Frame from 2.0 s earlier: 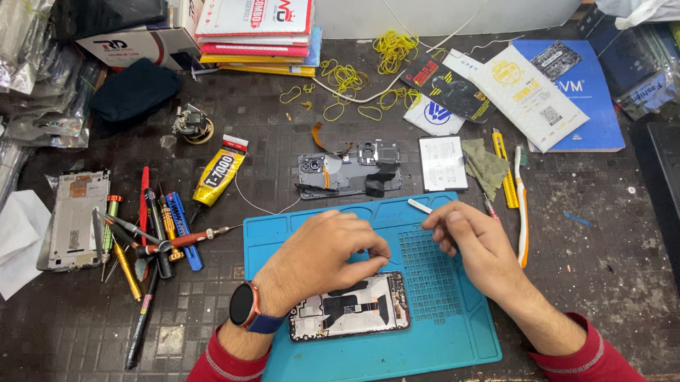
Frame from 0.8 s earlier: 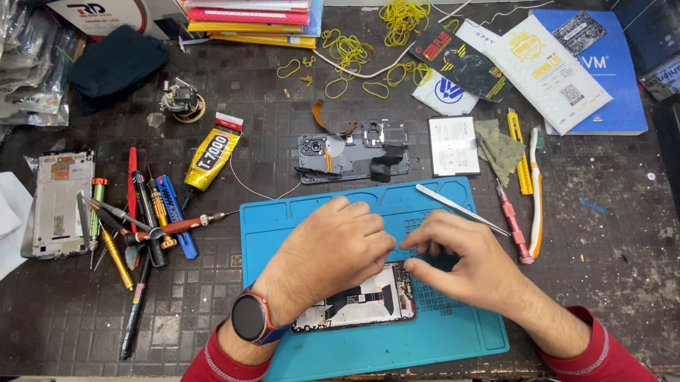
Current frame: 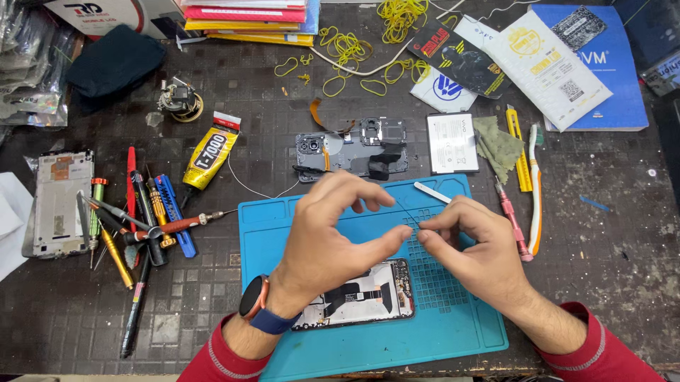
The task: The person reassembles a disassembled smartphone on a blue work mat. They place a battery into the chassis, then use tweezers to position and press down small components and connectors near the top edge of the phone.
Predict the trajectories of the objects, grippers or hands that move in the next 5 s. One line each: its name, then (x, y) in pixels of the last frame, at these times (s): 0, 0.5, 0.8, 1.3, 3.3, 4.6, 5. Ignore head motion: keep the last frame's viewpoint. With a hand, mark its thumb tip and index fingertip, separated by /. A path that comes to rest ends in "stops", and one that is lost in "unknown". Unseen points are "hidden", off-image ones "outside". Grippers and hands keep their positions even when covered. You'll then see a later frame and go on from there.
thin black antenna cable: (410, 216) (420, 227) (418, 226) (408, 207) (404, 263) stops
left hand: (401, 233)/(383, 199) (418, 246)/(416, 231) (418, 242)/(418, 229) (410, 241)/(406, 232) (399, 281)/(401, 271) stops
right hand: (423, 239)/(427, 232) (425, 238)/(428, 233) (421, 243)/(426, 233) (466, 204)/(461, 198) (426, 287)/(429, 274) (426, 291)/(417, 268) (425, 287)/(422, 265)

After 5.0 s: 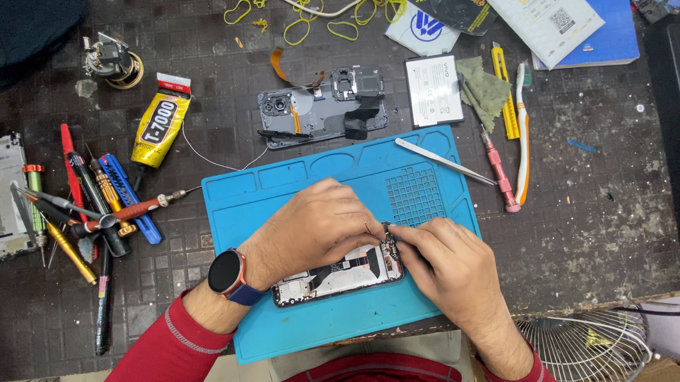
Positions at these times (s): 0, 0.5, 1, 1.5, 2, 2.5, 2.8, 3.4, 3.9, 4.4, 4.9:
thin black antenna cable: (381, 227) (382, 227) (382, 228) (370, 230) (368, 228) (369, 229) (368, 229) (367, 228) (371, 213) (366, 209) (358, 209)
left hand: (374, 247)/(376, 238) (372, 247)/(376, 238) (373, 248)/(377, 238) (375, 246)/(375, 236) (376, 245)/(376, 235) (376, 243)/(376, 233) (375, 242)/(376, 233) (374, 245)/(376, 234) (375, 240)/(373, 228) (376, 232)/(371, 224) (372, 234)/(370, 225)

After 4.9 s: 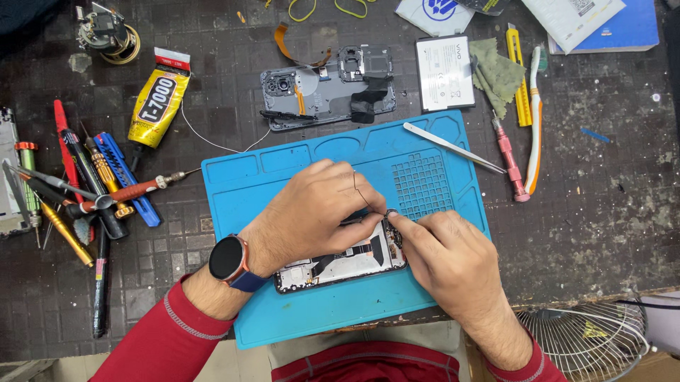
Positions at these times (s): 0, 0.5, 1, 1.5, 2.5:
thin black antenna cable: (361, 195) (356, 192) (359, 198) (364, 197) (349, 221)

